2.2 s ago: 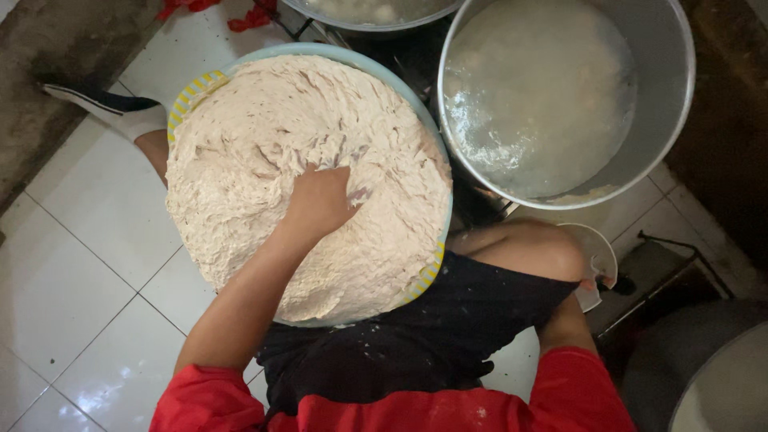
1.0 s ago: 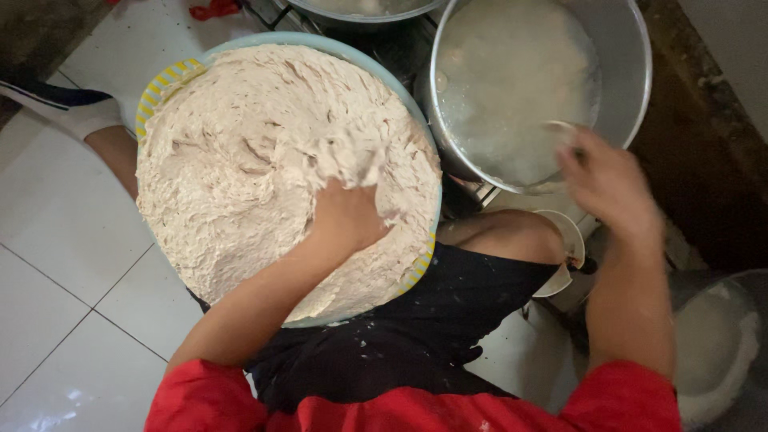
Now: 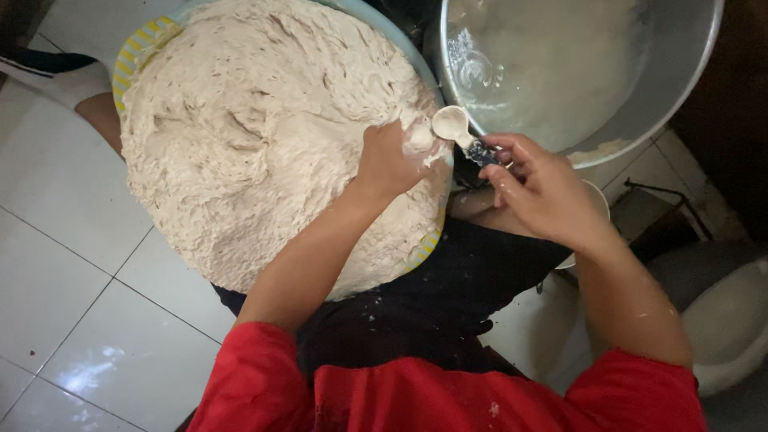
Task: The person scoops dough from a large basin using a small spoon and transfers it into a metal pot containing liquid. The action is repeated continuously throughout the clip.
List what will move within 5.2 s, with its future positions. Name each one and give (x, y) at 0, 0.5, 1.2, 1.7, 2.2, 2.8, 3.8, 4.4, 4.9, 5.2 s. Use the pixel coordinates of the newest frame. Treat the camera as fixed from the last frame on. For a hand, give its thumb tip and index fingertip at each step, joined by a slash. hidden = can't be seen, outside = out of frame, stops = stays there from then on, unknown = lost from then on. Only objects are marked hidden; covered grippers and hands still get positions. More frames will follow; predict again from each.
small white scoop spoon with black handle: (468, 143) (506, 119) (455, 167) (522, 101) (476, 142) (506, 107) (527, 89) (539, 91) (462, 144) (459, 153)
left hand: (439, 158)/(419, 132) (445, 151)/(410, 148) (429, 156)/(417, 139) (412, 146)/(370, 140) (441, 160)/(417, 151) (440, 159)/(407, 156) (400, 162)/(382, 157) (418, 135)/(385, 132) (437, 149)/(416, 137) (434, 149)/(413, 139)
right hand: (490, 171)/(485, 142) (519, 149)/(517, 119) (476, 187)/(463, 158) (542, 128)/(540, 99) (499, 174)/(494, 140) (519, 136)/(517, 106) (538, 120)/(537, 94) (557, 115)/(557, 90) (486, 174)/(478, 141) (488, 174)/(475, 145)

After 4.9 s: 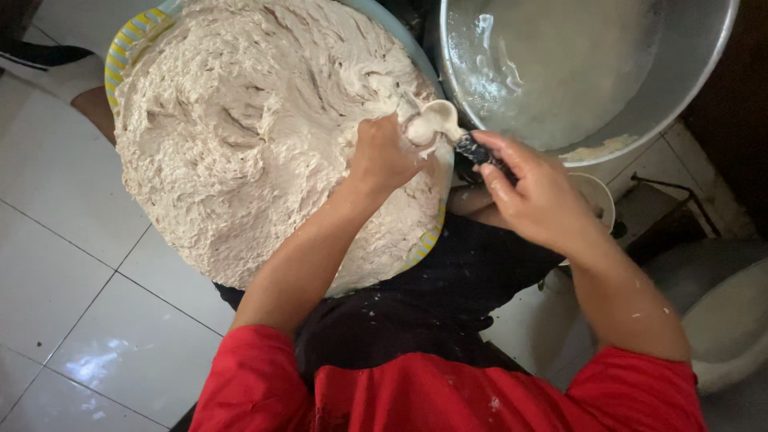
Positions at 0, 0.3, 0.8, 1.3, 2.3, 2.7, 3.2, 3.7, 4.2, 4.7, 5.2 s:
small white scoop spoon with black handle: (461, 139) (457, 147) (498, 117) (489, 121) (515, 86) (542, 57) (538, 86) (473, 118) (491, 105) (514, 49) (470, 117)
left hand: (435, 143)/(413, 131) (432, 143)/(410, 133) (442, 136)/(414, 126) (442, 145)/(415, 142) (360, 66)/(339, 65) (408, 102)/(386, 96) (415, 112)/(386, 106) (443, 121)/(417, 116) (437, 134)/(415, 125) (449, 124)/(408, 124) (445, 120)/(426, 107)
right hand: (485, 170)/(477, 136) (488, 170)/(474, 139) (517, 141)/(511, 111) (504, 152)/(496, 118) (521, 124)/(520, 93) (549, 90)/(559, 57) (556, 111)/(559, 80) (498, 149)/(492, 117) (506, 133)/(498, 100) (532, 78)/(540, 54) (493, 150)/(486, 124)

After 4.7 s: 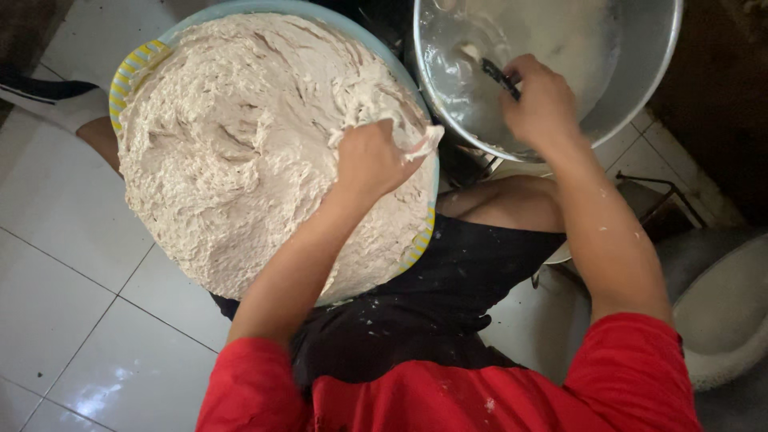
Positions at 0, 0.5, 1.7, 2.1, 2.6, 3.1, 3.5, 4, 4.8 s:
small white scoop spoon with black handle: (486, 66) (446, 134) (433, 154) (485, 99) (436, 151) (487, 68) (509, 51) (489, 109) (485, 99)
left hand: (428, 141)/(389, 143) (424, 137)/(405, 126) (417, 148)/(399, 141) (423, 151)/(396, 150) (419, 143)/(404, 136) (404, 151)/(378, 142) (436, 165)/(402, 153) (421, 130)/(401, 128) (421, 145)/(391, 148)
right hand: (505, 92)/(511, 70) (471, 164)/(462, 139) (462, 175)/(446, 153) (505, 118)/(503, 88) (462, 173)/(448, 148) (509, 100)/(509, 66) (527, 84)/(533, 59) (504, 138)/(501, 113) (497, 128)/(495, 93)

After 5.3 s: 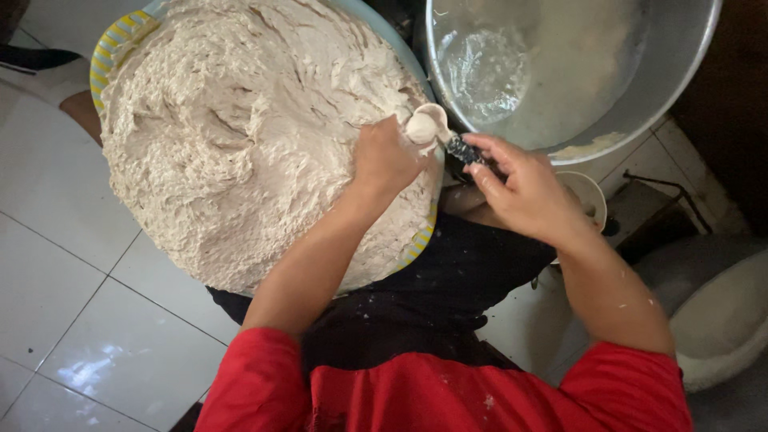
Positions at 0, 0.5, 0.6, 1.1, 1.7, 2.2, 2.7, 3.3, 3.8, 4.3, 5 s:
small white scoop spoon with black handle: (451, 142) (497, 96) (513, 90) (445, 150) (494, 67) (486, 98) (451, 138) (467, 129) (484, 103) (448, 140) (543, 73)
left hand: (435, 141)/(414, 130) (436, 151)/(406, 150) (433, 148)/(406, 148) (429, 144)/(409, 133) (418, 158)/(387, 134) (429, 129)/(410, 126) (433, 133)/(411, 127) (434, 140)/(412, 129) (436, 147)/(406, 144) (429, 143)/(407, 133) (406, 169)/(395, 155)
right hand: (477, 171)/(468, 139) (509, 127)/(510, 93) (523, 118)/(525, 86) (470, 178)/(460, 152) (507, 95)/(508, 62) (505, 121)/(500, 104) (478, 160)/(466, 137) (487, 151)/(478, 119) (496, 135)/(490, 101) (475, 166)/(466, 134) (542, 119)/(541, 80)

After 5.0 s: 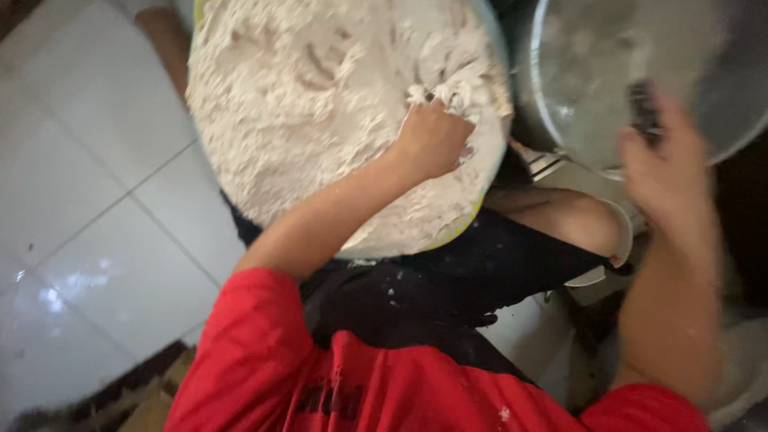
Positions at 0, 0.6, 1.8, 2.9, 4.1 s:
small white scoop spoon with black handle: (641, 90) hidden hidden (604, 107) (587, 84)
left hand: (465, 157)/(457, 141) (306, 252)/(296, 204) (359, 231)/(357, 204) (478, 105)/(446, 91) (499, 120)/(468, 110)
right hand: (625, 136)/(636, 98) (511, 237)/(499, 197) unknown

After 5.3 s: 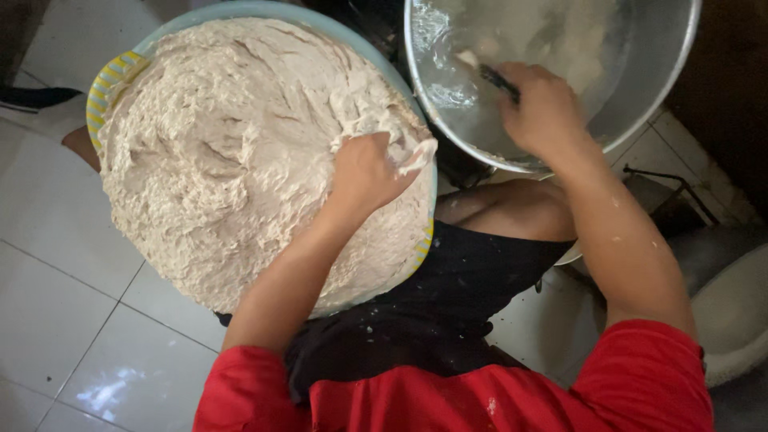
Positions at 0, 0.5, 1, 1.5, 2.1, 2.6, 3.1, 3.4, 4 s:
small white scoop spoon with black handle: (482, 70) (442, 140) (481, 98) (432, 153) (489, 80) (492, 74) (445, 128) (490, 88) (493, 90)
left hand: (422, 156)/(391, 153) (418, 149)/(396, 136) (419, 158)/(385, 160) (416, 159)/(397, 142) (433, 162)/(402, 143) (400, 135)/(372, 136) (414, 139)/(391, 136) (401, 158)/(379, 157) (403, 148)/(381, 159)
right hand: (500, 94)/(504, 63) (465, 168)/(459, 139) (494, 128)/(491, 97) (457, 184)/(452, 149) (503, 106)/(500, 76) (517, 98)/(518, 69) (468, 149)/(466, 121) (504, 114)/(504, 87) (507, 115)/(507, 87)

